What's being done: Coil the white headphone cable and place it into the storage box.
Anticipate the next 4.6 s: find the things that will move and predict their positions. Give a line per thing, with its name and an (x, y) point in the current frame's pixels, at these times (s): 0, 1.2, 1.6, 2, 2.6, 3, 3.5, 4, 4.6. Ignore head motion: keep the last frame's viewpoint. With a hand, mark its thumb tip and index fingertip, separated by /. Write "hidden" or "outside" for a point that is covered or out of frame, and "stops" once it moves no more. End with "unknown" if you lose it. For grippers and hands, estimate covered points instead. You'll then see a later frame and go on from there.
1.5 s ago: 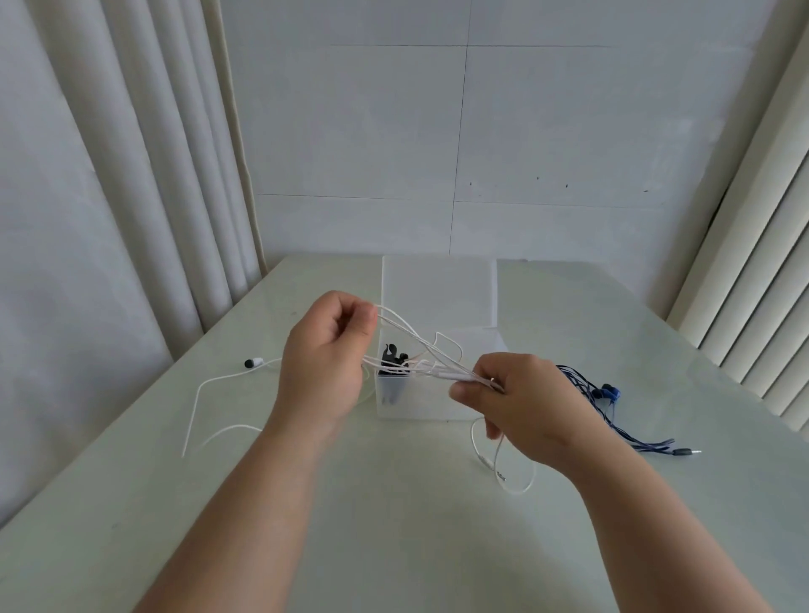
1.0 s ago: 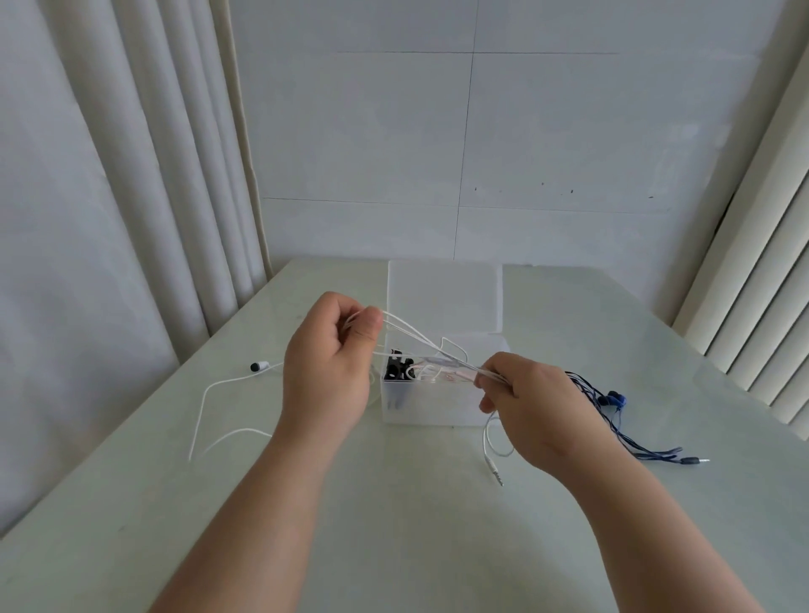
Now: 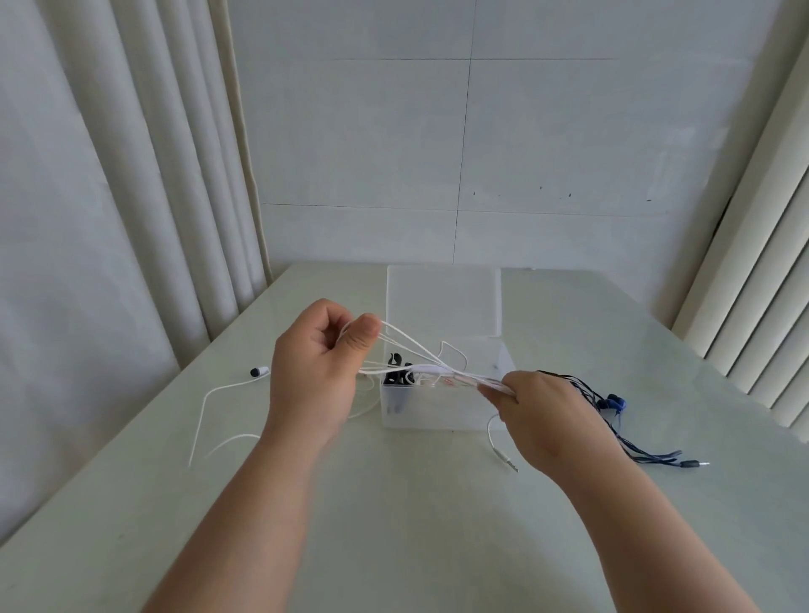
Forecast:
white earphones: (436, 369) (414, 375) (397, 343) (393, 397) (418, 418) (434, 429) (445, 364) (432, 351) (431, 374)
left hand: (371, 311)/(349, 341) (337, 307)/(340, 344) (321, 292)/(339, 278) (294, 316)/(324, 337) (406, 352)/(395, 390) (437, 380)/(414, 413) (401, 361)/(402, 348) (397, 348)/(407, 342) (389, 361)/(406, 361)
right hand: (487, 374)/(517, 413) (467, 407)/(535, 424) (456, 388)/(485, 425) (444, 415)/(453, 448) (458, 377)/(449, 413) (454, 372)/(446, 386) (483, 356)/(497, 377) (460, 324)/(465, 340) (475, 359)/(468, 367)

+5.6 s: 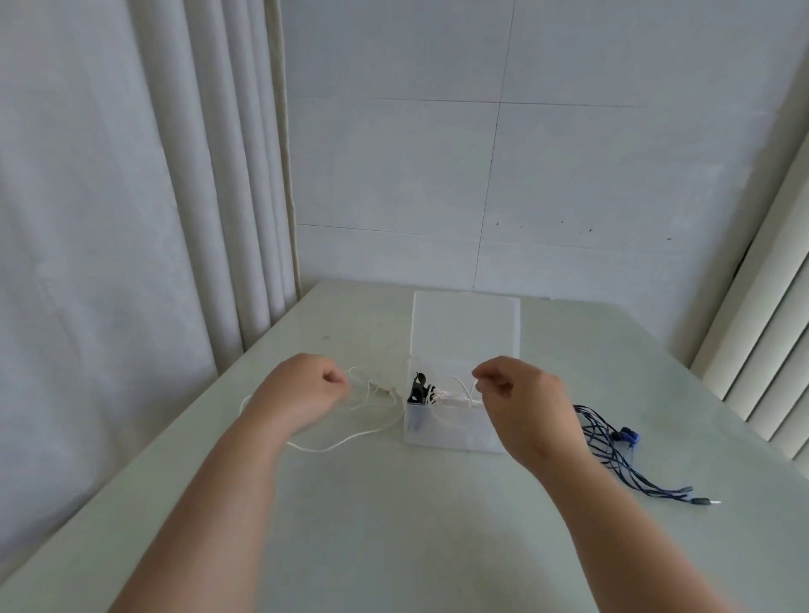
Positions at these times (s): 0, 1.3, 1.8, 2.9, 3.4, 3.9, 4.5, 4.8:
white earphones with pink remote and one black tip: (354, 404) (436, 399) (458, 366) (432, 347) (422, 370) (427, 376) (424, 412) (460, 414)
left hand: (341, 386)/(345, 396) (428, 390)/(424, 381) (390, 366)/(386, 385) (433, 373)/(429, 374) (390, 334)/(395, 341) (337, 313)/(352, 303) (335, 338)/(331, 343) (373, 344)/(370, 346)
right hand: (487, 378)/(469, 375) (463, 397)/(442, 410) (616, 354)/(595, 365) (459, 394)/(449, 412) (448, 410)/(440, 441) (489, 404)/(485, 428) (499, 419)/(500, 440) (482, 411)/(485, 433)

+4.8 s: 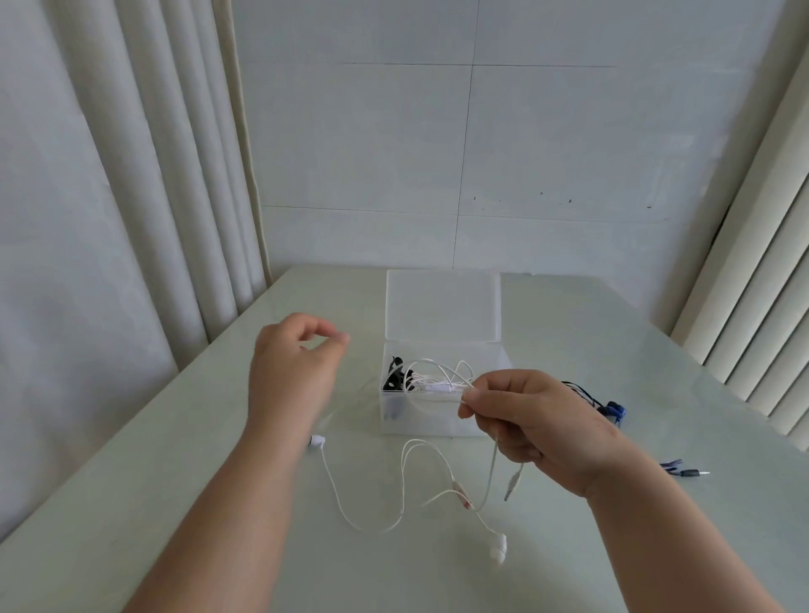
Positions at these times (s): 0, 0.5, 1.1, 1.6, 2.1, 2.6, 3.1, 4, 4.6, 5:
white earphones with pink remote and one black tip: (436, 402) (431, 366) (411, 351) (376, 349) (389, 383) (445, 370) (432, 362) (460, 364) (414, 350) (404, 355)
left hand: (341, 329)/(337, 331) (381, 339)/(382, 354) (252, 300)/(276, 314) (167, 323)/(197, 340) (291, 335)/(278, 320) (426, 369)/(423, 387) (376, 337)/(385, 345) (386, 372)/(387, 409) (334, 305)/(345, 321) (322, 298)/(331, 312)
right hand: (462, 396)/(466, 420) (469, 385)/(470, 412) (483, 381)/(491, 405) (509, 365)/(535, 394) (502, 362)/(498, 386) (479, 362)/(476, 386) (481, 375)/(474, 400) (518, 343)/(521, 379) (477, 379)/(485, 416) (452, 398)/(448, 423)

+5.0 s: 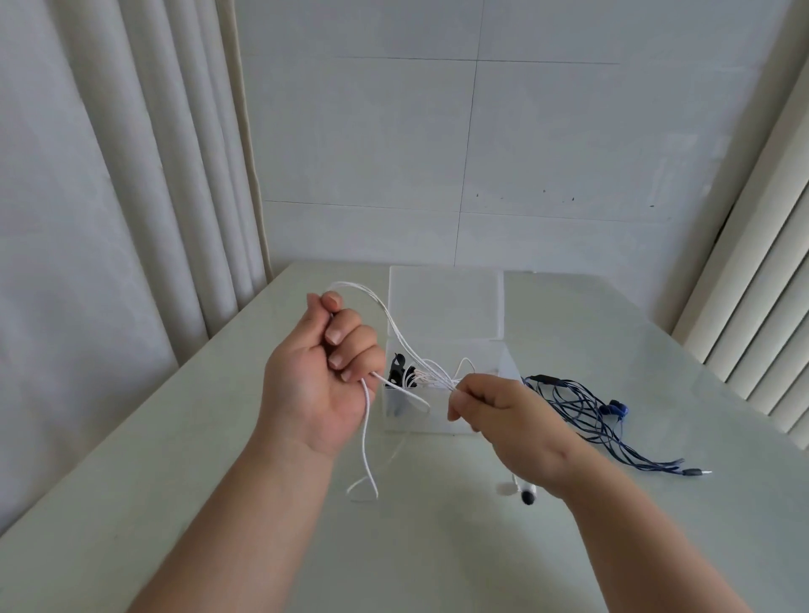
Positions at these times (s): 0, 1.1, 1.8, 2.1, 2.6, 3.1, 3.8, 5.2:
white earphones with pink remote and one black tip: (407, 351) (386, 376) (396, 370) (393, 365) (393, 359) (387, 347) (405, 393) (449, 373)
left hand: (325, 293)/(335, 307) (320, 293)/(329, 307) (314, 298)/(325, 315) (294, 308)/(316, 313) (298, 295)/(322, 312) (300, 290)/(318, 272) (310, 311)/(326, 315) (425, 373)/(433, 365)
right hand: (455, 395)/(451, 420) (401, 411)/(398, 423) (437, 414)/(439, 434) (447, 397)/(446, 424) (464, 385)/(463, 413) (463, 394)/(458, 420) (452, 405)/(440, 426) (488, 349)/(479, 364)

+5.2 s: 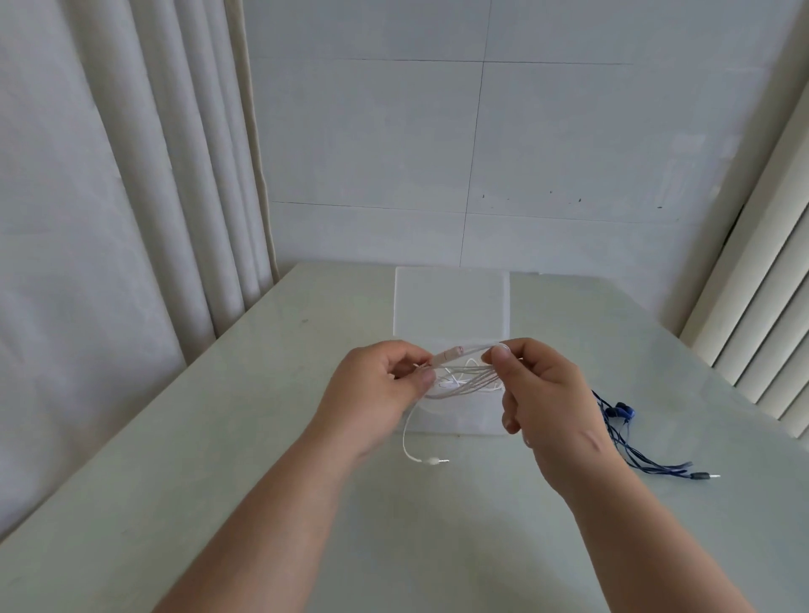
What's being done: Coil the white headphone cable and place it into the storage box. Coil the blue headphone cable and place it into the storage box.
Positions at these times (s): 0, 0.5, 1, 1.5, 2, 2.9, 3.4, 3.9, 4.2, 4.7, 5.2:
white earphones with pink remote and one black tip: (455, 374) (457, 378) (442, 378) (412, 397) (415, 401) (450, 314) (444, 373) (450, 383) (458, 383) stops
blue earphones: (619, 435) (619, 435) (619, 435) (619, 435) (619, 435) hidden hidden hidden hidden (553, 398) (540, 366)
left hand: (431, 373)/(439, 366) (455, 394)/(442, 392) (416, 343)/(408, 374) (392, 313)/(401, 355) (378, 307)/(383, 353) (411, 319)/(428, 318) (415, 352)/(424, 356) (445, 377)/(438, 384) (433, 363)/(433, 362) (421, 380)/(418, 398) (425, 382)/(430, 371)
right hand: (494, 350)/(486, 365) (484, 359)/(476, 378) (469, 375)/(473, 401) (414, 427)/(405, 442) (423, 421)/(435, 438) (478, 296)/(469, 304) (466, 361)/(459, 370) (466, 369)/(463, 375) (536, 340)/(522, 343) (569, 430)/(552, 426) (533, 307)/(528, 308)

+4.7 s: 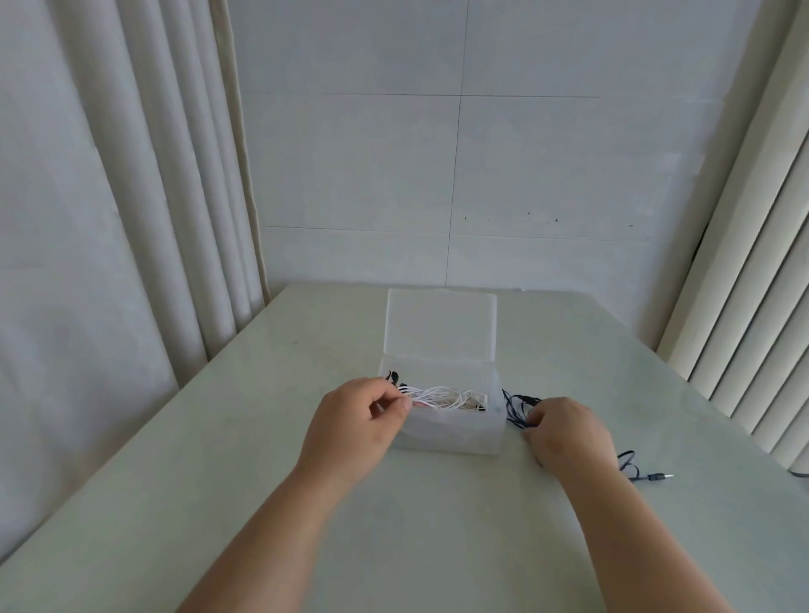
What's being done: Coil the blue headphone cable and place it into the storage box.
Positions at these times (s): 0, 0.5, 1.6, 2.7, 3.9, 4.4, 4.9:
blue earphones: (528, 411) (505, 382) (406, 431) (449, 482) (422, 491) (436, 469) (478, 459)
left hand: (404, 398)/(401, 414) (407, 399)/(411, 388) (323, 349)/(320, 372) (386, 464)/(413, 463) (397, 440)/(390, 445) (359, 369)/(354, 394) (320, 409)/(312, 426)
right hand: (546, 441)/(531, 437) (504, 327)/(498, 329) (501, 344)/(509, 354) (544, 360)/(553, 362) (459, 515)/(479, 496) (472, 442)/(461, 448) (547, 325)/(564, 367)

